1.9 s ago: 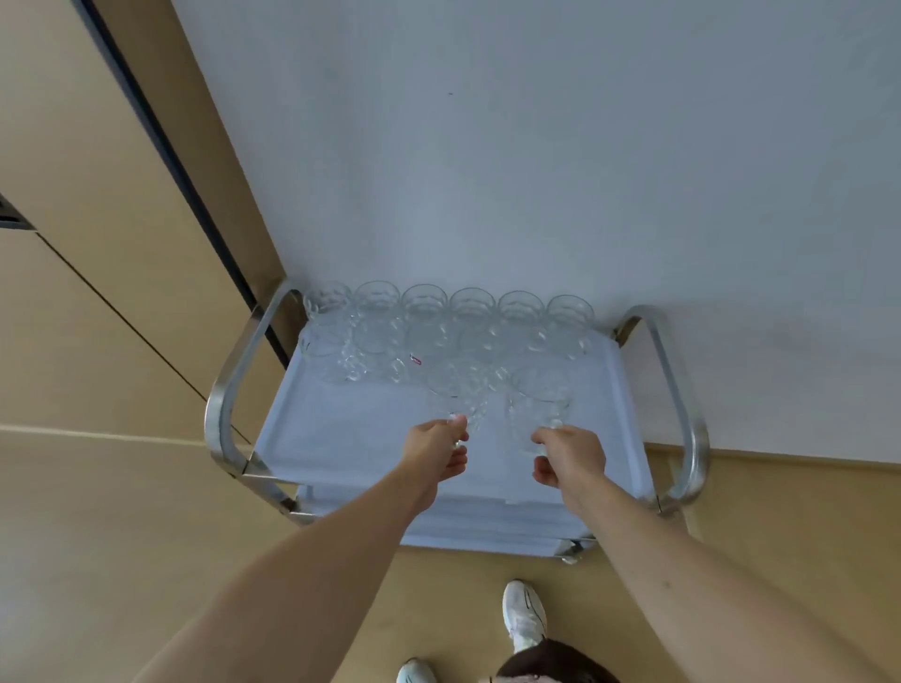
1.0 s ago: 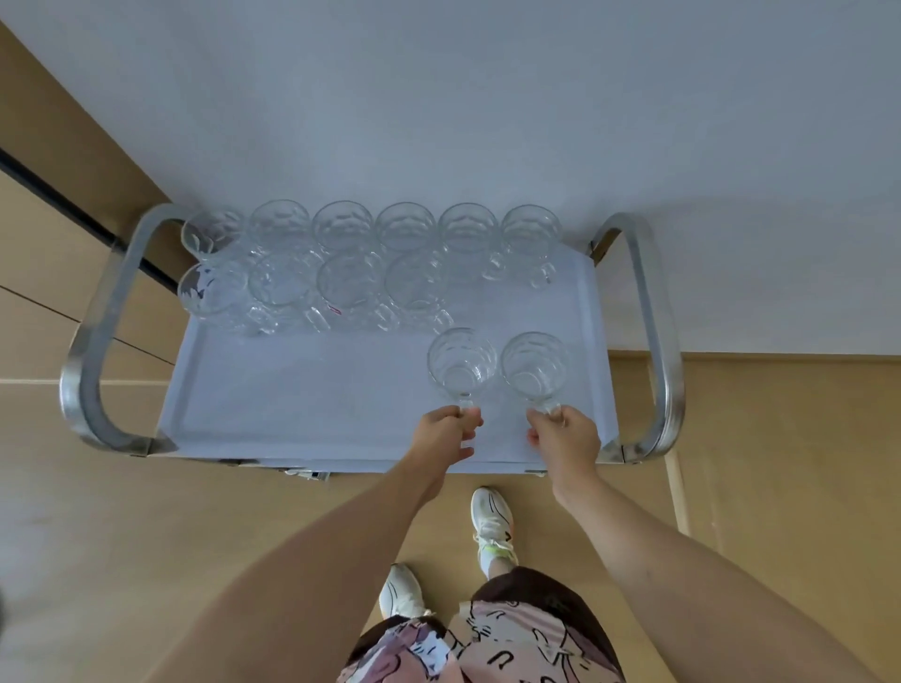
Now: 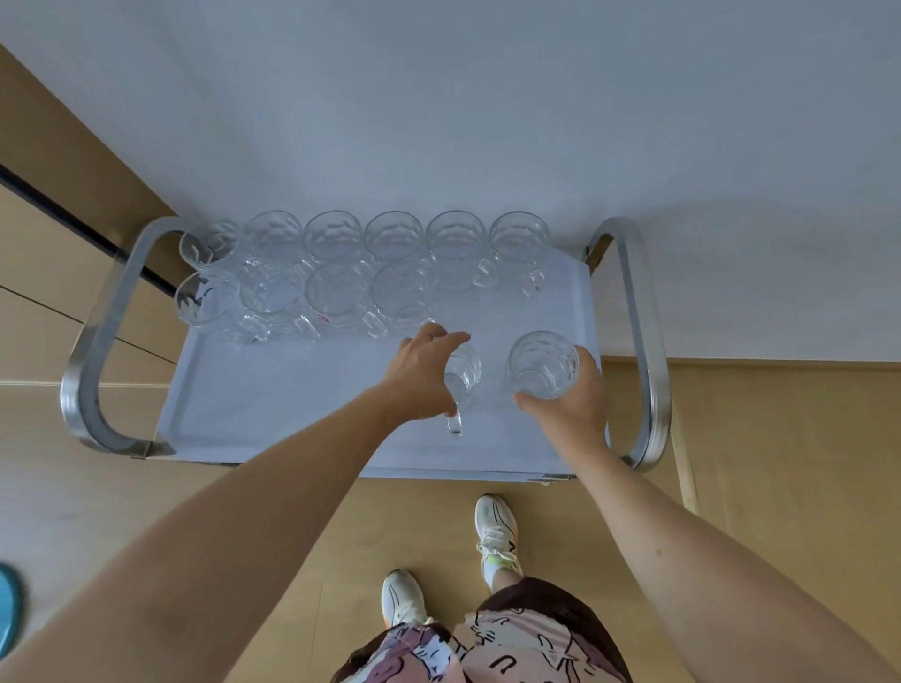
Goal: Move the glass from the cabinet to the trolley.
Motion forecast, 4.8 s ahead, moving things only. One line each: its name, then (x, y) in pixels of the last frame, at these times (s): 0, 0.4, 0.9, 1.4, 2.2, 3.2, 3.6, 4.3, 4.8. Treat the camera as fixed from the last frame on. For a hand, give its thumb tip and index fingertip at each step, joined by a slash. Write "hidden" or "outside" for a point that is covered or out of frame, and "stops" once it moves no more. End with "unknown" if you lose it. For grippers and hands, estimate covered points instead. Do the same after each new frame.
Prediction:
clear glass mug: (458, 373) (492, 342) (490, 296) (478, 288) (474, 312) (474, 312) (474, 312) (474, 312) hidden
clear glass mug: (542, 366) (555, 341) (552, 323) (541, 318) (538, 322) (531, 312) (539, 310) (539, 310) hidden
left hand: (456, 412)/(461, 331) (504, 379)/(485, 303) (502, 332)/(479, 277) (495, 316)/(463, 266) (500, 268)/(494, 242) (513, 261)/(520, 246) (475, 249)/(480, 221) (554, 307)/(589, 237) outside
right hand: (514, 395)/(551, 357) (530, 366)/(570, 333) (533, 346)/(567, 311) (520, 338)/(558, 299) (518, 341)/(565, 294) (517, 330)/(549, 275) (511, 320)/(568, 260) (615, 402)/(751, 303) outside

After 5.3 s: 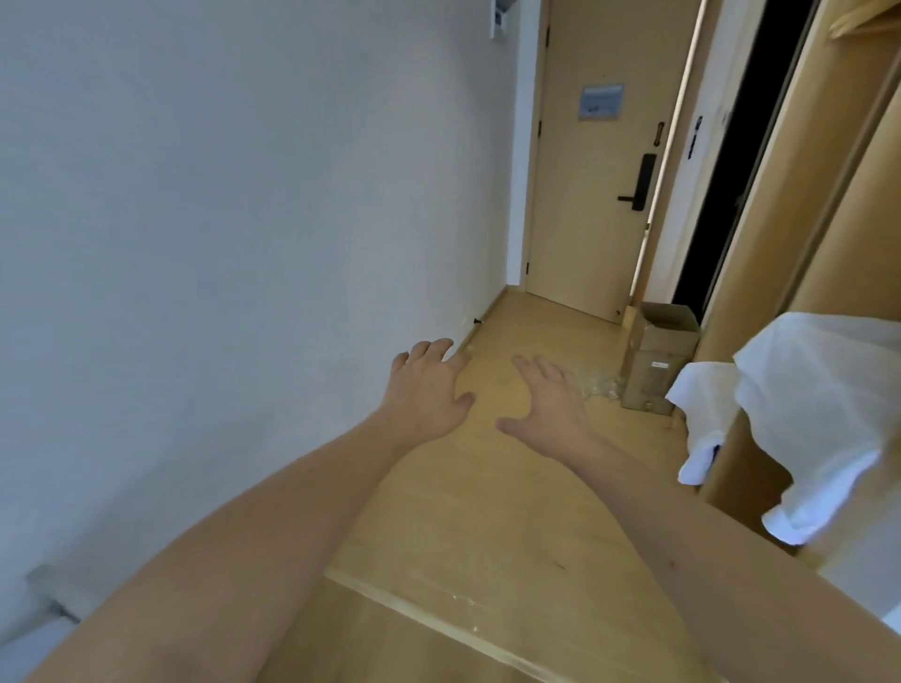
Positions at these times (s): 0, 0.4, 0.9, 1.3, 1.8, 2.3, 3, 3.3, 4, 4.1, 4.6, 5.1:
left hand: (472, 393)/(466, 351) (546, 357)/(540, 324) (539, 308)/(538, 286) (527, 313)/(527, 296) (546, 308)/(545, 295) (566, 294)/(563, 284) (568, 284)/(565, 279) (564, 281)/(562, 278) (575, 291)/(571, 290) (579, 295)/(574, 294) (578, 332)/(571, 332) (570, 374)/(563, 366)
right hand: (492, 421)/(515, 354) (559, 377)/(584, 326) (546, 325)/(570, 290) (534, 324)/(556, 298) (552, 321)/(571, 301) (575, 307)/(591, 293) (577, 296)/(593, 290) (575, 294)/(590, 290) (589, 300)/(601, 302) (591, 302)/(601, 306) (587, 337)/(597, 341) (575, 376)/(594, 374)

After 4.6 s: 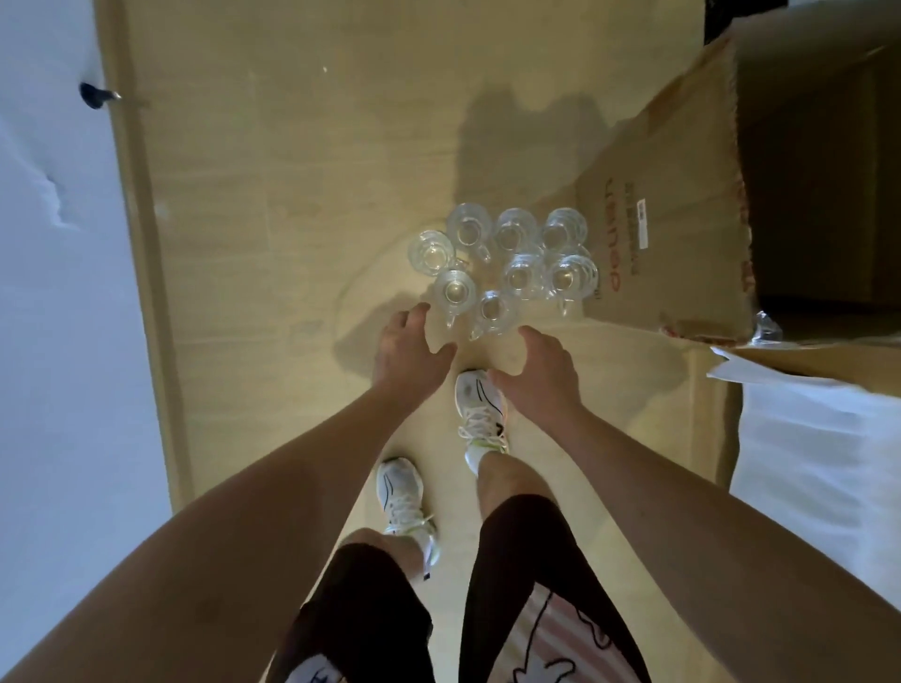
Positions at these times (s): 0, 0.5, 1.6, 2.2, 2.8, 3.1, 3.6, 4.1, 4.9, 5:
clear glass mug: (453, 292) (453, 292) (453, 312) (238, 254) hidden hidden hidden hidden hidden hidden
clear glass mug: (493, 310) (493, 310) (503, 319) (537, 275) hidden hidden hidden hidden hidden hidden
left hand: (451, 342)/(421, 305) (456, 327)/(429, 291) (458, 344)/(427, 287) (211, 578)/outside unknown
right hand: (490, 371)/(522, 330) (470, 325)/(515, 290) (478, 346)/(525, 298) (347, 527)/(677, 143) unknown

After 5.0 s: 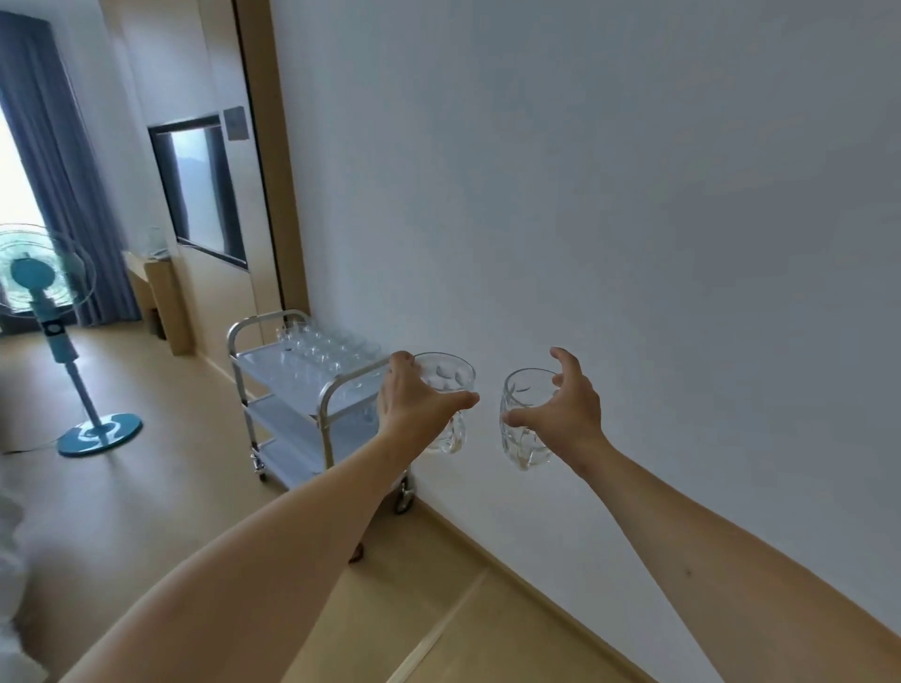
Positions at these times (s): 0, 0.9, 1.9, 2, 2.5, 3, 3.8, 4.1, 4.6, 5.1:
clear glass mug: (443, 393) (267, 344) (173, 335) (173, 335) (192, 325) (203, 325) (228, 333) (243, 335) (262, 332) (263, 336)
clear glass mug: (529, 413) (318, 362) (220, 354) (221, 354) (231, 343) (236, 343) (244, 350) (259, 348) (274, 343) (275, 343)
left hand: (478, 393)/(423, 364) (292, 342)/(248, 332) (193, 334)/(167, 325) (193, 334)/(167, 325) (208, 325)/(185, 318) (217, 327)/(197, 321) (235, 341)/(226, 331) (249, 341)/(243, 335) (267, 338)/(259, 330) (259, 345)/(263, 332)
right hand: (502, 417)/(550, 351) (298, 367)/(321, 326) (201, 358)/(231, 328) (202, 358)/(231, 328) (215, 346)/(238, 322) (222, 347)/(245, 328) (230, 354)/(259, 342) (245, 353)/(272, 342) (261, 350)/(285, 336) (259, 349)/(291, 339)

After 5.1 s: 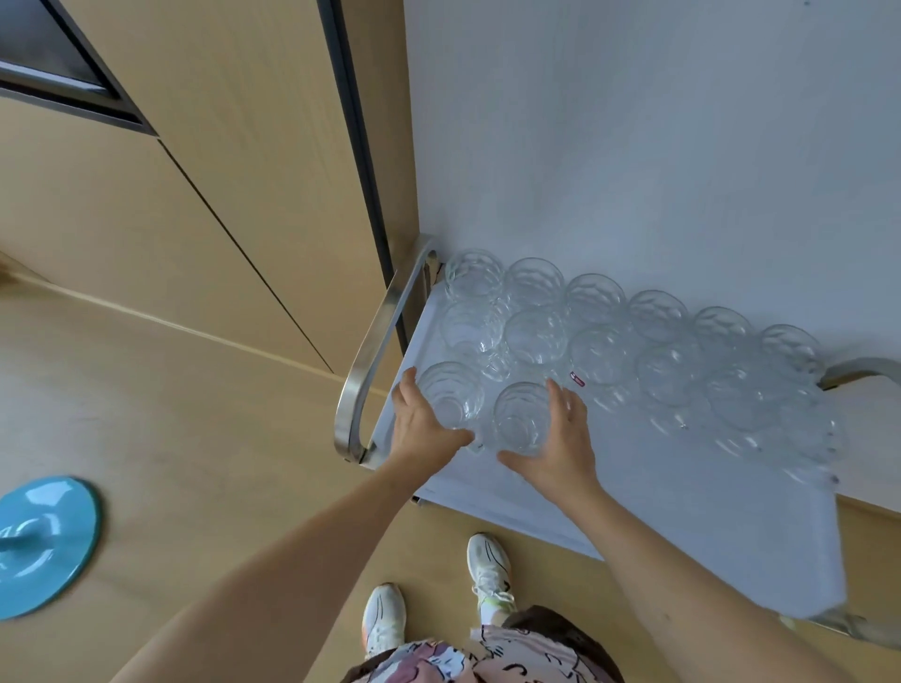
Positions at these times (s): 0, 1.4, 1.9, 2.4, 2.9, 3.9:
left hand: (471, 433)/(415, 366) (469, 428)/(426, 361) (495, 385)/(469, 304) (579, 369)/(594, 235) outside unknown
right hand: (494, 455)/(549, 380) (506, 443)/(558, 380) (518, 414)/(572, 346) (607, 410)/(720, 319) outside unknown

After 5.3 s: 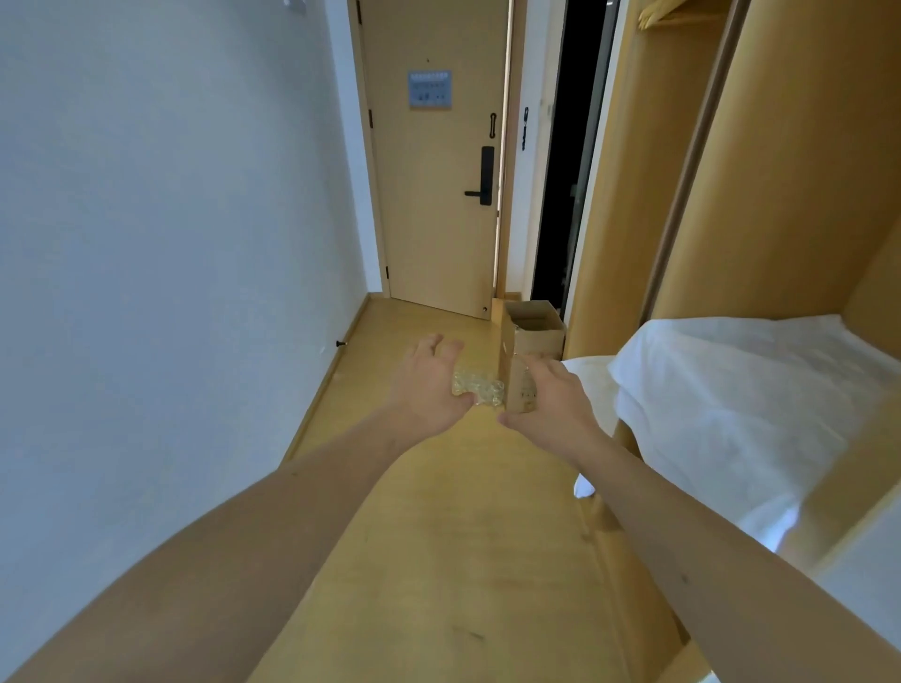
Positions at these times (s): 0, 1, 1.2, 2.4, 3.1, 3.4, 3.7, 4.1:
left hand: (474, 393)/(457, 339) (474, 285)/(462, 259) (460, 261)/(450, 238) (473, 258)/(463, 248) (437, 278)/(433, 274) (430, 292)/(427, 288) (432, 307)/(426, 305) (444, 338)/(436, 336)
right hand: (495, 413)/(520, 354) (486, 305)/(503, 275) (467, 277)/(484, 249) (481, 267)/(491, 256) (448, 283)/(457, 279) (442, 294)/(453, 293) (446, 310)/(456, 312) (454, 340)/(460, 342)

